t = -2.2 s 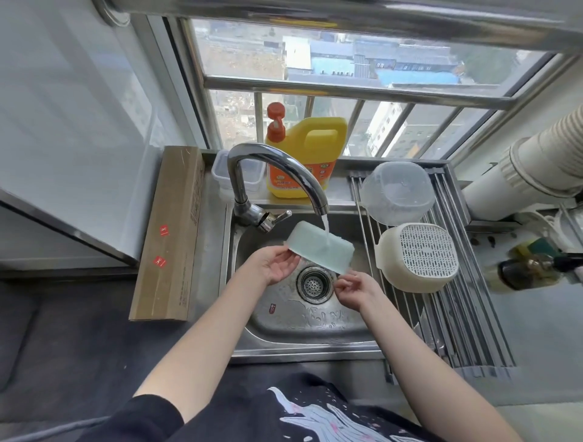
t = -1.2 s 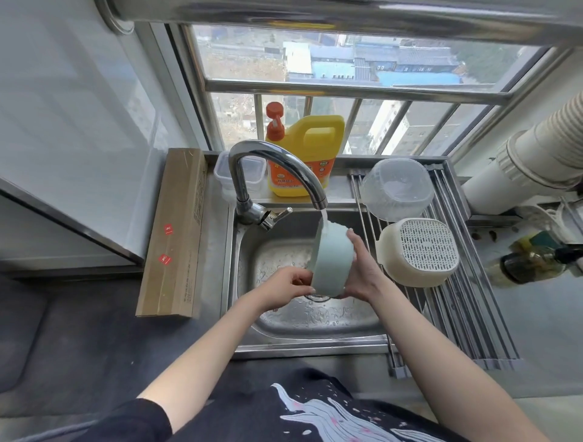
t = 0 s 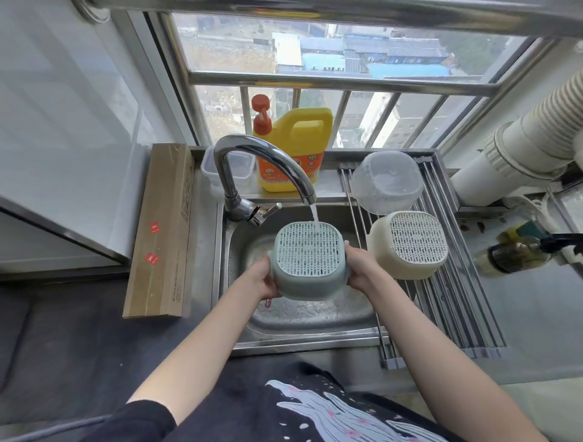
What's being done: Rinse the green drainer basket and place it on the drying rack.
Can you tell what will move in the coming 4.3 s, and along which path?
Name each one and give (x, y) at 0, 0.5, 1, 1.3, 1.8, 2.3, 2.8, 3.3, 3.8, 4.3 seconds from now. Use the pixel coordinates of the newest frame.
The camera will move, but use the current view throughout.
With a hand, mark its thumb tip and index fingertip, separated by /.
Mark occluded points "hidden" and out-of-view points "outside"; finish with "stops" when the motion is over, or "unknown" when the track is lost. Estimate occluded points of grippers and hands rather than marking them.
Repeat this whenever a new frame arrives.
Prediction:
green drainer basket: (309, 259) (314, 241) (320, 241) (322, 252) (306, 248) (302, 239) (319, 244) (304, 248) (320, 248) (309, 252)
left hand: (277, 250)/(294, 260) (282, 213)/(298, 224) (302, 218)/(307, 224) (299, 233)/(305, 237) (279, 256)/(287, 255) (273, 263)/(282, 261) (291, 249)/(292, 248) (275, 249)/(292, 259) (277, 229)/(289, 242) (276, 257)/(270, 225)
right hand: (340, 243)/(327, 253) (343, 242)/(329, 251) (353, 235)/(323, 249) (352, 242)/(327, 273) (338, 218)/(325, 237) (338, 235)/(330, 238) (343, 262)/(340, 256) (339, 224)/(331, 219) (355, 233)/(348, 232) (344, 228)/(342, 235)

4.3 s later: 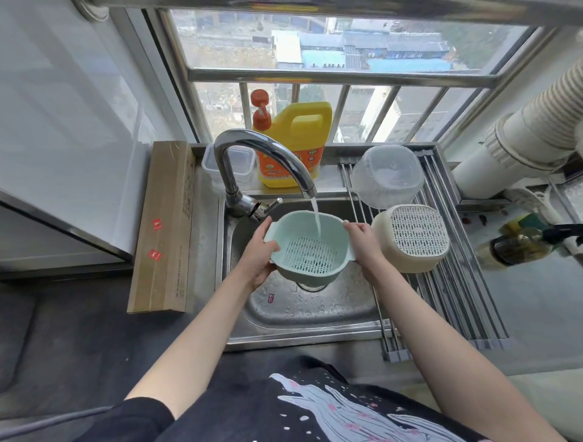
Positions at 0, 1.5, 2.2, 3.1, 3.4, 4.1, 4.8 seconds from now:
green drainer basket: (311, 247) (343, 251) (325, 238) (346, 225) (331, 235) (340, 238) (316, 238)
left hand: (277, 252)/(271, 220) (306, 267)/(312, 270) (289, 229)/(288, 235) (290, 227)/(293, 228) (289, 242)/(293, 242) (301, 237)/(303, 248) (290, 232)/(279, 238)
right hand: (345, 222)/(343, 229) (358, 219)/(361, 212) (360, 237)/(354, 219) (383, 229)/(374, 231) (367, 219)/(358, 217) (375, 225)/(368, 220) (348, 237)/(347, 231)

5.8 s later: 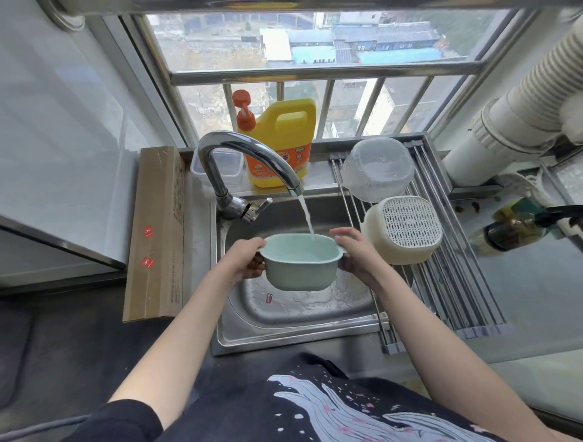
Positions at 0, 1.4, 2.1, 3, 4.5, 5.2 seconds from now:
green drainer basket: (302, 261) (321, 281) (324, 274) (314, 261) (304, 240) (307, 257)
chrome faucet lever: (262, 207) (267, 202) (250, 190) (256, 199) stops
left hand: (265, 246)/(265, 253) (273, 195)/(288, 198) (257, 182)/(255, 180) (285, 232)/(292, 252) (307, 272)/(311, 246) (315, 270)/(295, 248)
right hand: (335, 242)/(328, 235) (358, 270)/(342, 278) (352, 287)/(343, 284) (352, 237)/(343, 245) (362, 229)/(344, 236) (367, 233)/(352, 245)

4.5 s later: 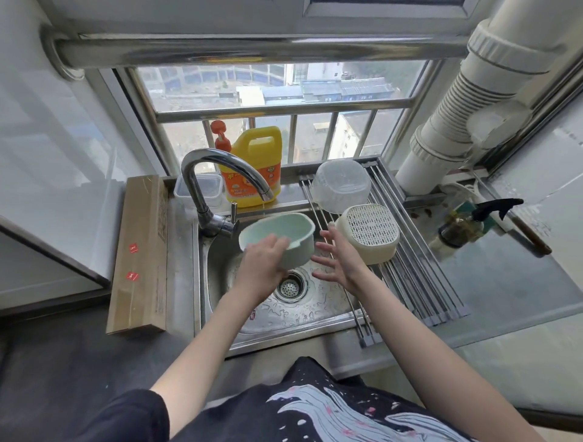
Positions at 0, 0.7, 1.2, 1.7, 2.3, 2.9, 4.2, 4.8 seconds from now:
green drainer basket: (278, 240) (281, 254) (289, 248) (295, 259) (353, 286) (393, 286) (396, 279) (396, 279)
left hand: (283, 270)/(285, 247) (290, 267)/(271, 251) (264, 241)/(276, 239) (272, 254)/(270, 265) (336, 287)/(323, 298) (378, 282)/(357, 292) (394, 290)/(379, 259) (396, 291)/(379, 259)
right hand: (327, 227)/(314, 237) (332, 232)/(323, 247) (321, 235)/(316, 241) (326, 246)/(331, 250) (378, 273)/(376, 274) (411, 275)/(406, 277) (384, 239)/(383, 219) (383, 241)/(383, 218)

